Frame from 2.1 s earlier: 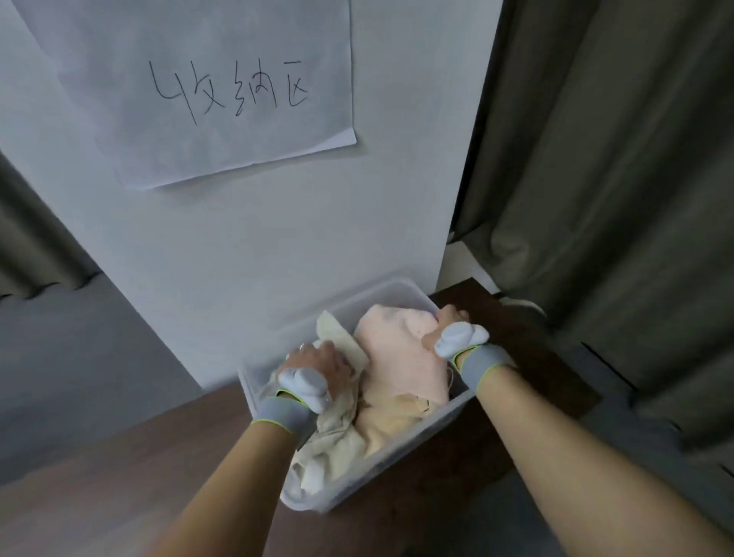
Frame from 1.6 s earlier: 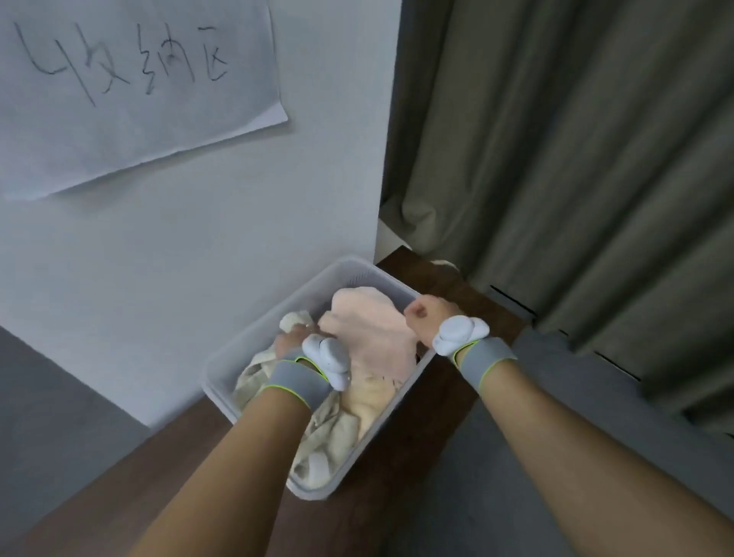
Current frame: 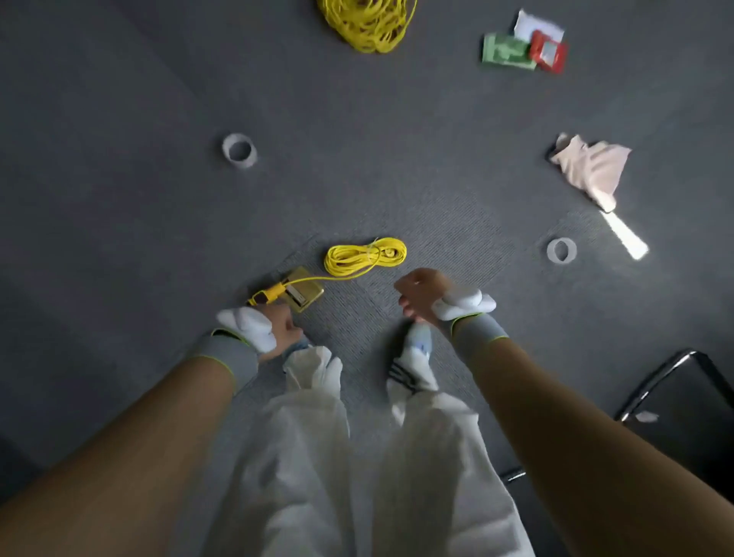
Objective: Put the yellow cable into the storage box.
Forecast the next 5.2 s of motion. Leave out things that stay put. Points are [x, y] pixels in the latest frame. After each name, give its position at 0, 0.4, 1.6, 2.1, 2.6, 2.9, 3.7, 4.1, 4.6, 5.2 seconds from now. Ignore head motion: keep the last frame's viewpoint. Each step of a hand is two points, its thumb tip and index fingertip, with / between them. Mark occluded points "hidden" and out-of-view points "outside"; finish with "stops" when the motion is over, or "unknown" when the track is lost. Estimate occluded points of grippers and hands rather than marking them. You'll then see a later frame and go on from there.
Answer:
tied yellow cable bundle: [362, 256] [371, 250] [152, 238] outside hidden hidden hidden hidden hidden hidden
left hand: [302, 326]/[284, 343] [352, 258]/[345, 250] [182, 253]/[169, 251] outside unknown
right hand: [402, 284]/[402, 291] [376, 265]/[382, 271] [209, 247]/[215, 290] outside unknown

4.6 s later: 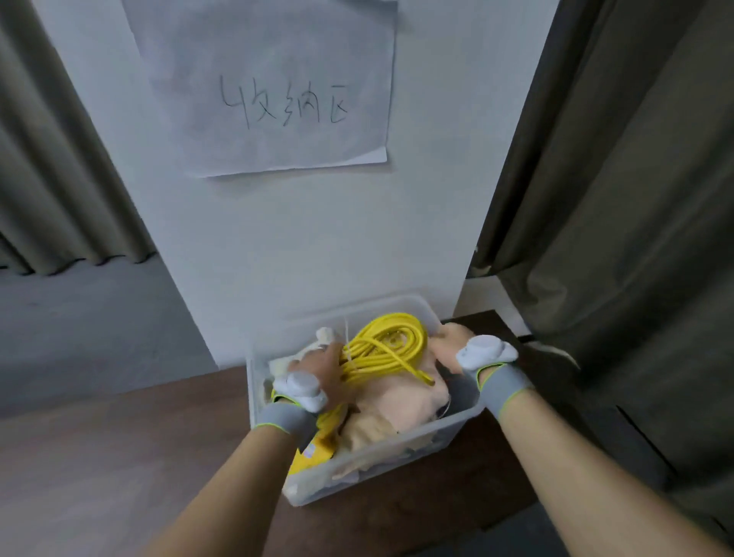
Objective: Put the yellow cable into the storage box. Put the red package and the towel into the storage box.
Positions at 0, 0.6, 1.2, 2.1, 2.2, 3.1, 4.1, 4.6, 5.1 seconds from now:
tied yellow cable bundle: [367, 354] [353, 374] [339, 378] stops
left hand: [365, 388]/[342, 352] [357, 388]/[340, 356] [482, 387]/[471, 361] unknown
right hand: [423, 335]/[427, 352] [385, 357]/[386, 351] [532, 445]/[553, 425] unknown

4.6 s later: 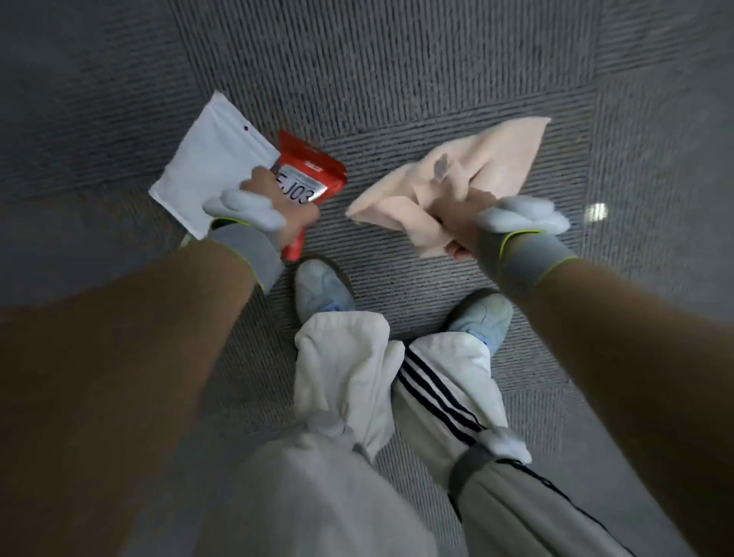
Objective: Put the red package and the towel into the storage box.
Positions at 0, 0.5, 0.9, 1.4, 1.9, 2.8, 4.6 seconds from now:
red package: [303, 184] hidden hidden hidden hidden hidden outside
pink towel with tag: [453, 184] outside hidden hidden hidden hidden outside

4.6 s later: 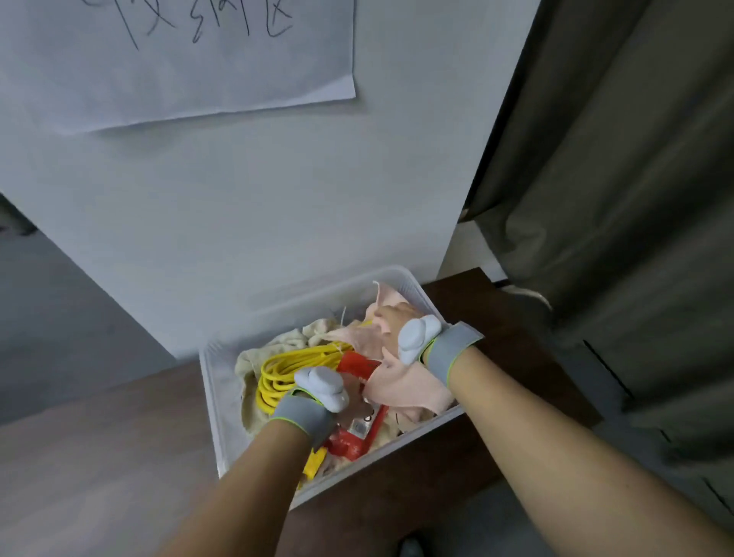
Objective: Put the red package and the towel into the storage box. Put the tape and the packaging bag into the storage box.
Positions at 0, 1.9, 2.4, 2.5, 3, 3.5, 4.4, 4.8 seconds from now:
left hand: [365, 401]/[356, 403] outside unknown

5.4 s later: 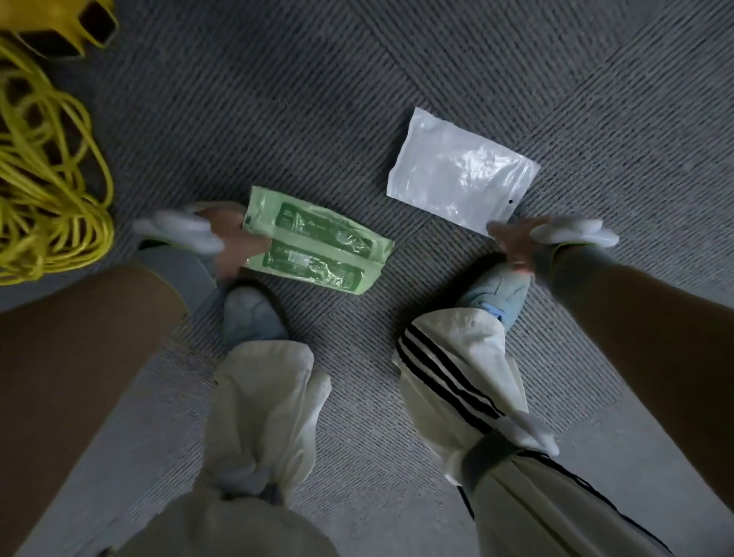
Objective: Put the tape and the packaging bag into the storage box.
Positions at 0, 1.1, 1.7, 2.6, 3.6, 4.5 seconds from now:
white plastic pouch: [461, 172] outside hidden hidden hidden hidden

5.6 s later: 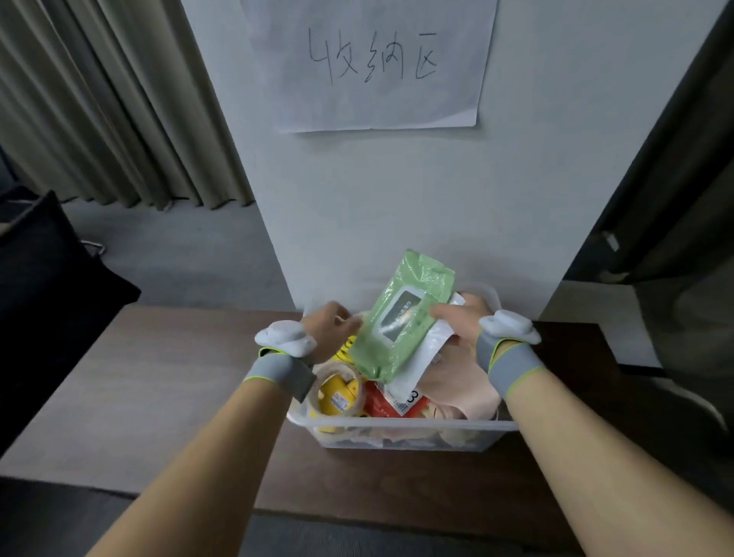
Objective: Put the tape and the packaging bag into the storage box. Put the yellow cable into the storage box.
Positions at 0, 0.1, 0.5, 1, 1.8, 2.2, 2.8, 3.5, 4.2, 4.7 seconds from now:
green wipes pack: [401, 316] [403, 324] [408, 363] [443, 411] [407, 431] [407, 431] hidden hidden hidden hidden
white plastic pouch: [427, 350] [431, 356] [509, 350] [539, 375] [459, 359] [440, 404] hidden hidden hidden hidden
left hand: [360, 320]/[346, 318] [399, 327]/[374, 318] [396, 359]/[396, 337] [420, 413]/[415, 393] [417, 357]/[401, 353] [401, 406]/[397, 386] [502, 423]/[494, 414] unknown
right hand: [427, 314]/[427, 311] [425, 317]/[429, 314] [525, 323]/[533, 314] [579, 363]/[593, 351] [523, 359]/[543, 350] [571, 405]/[576, 397] outside unknown

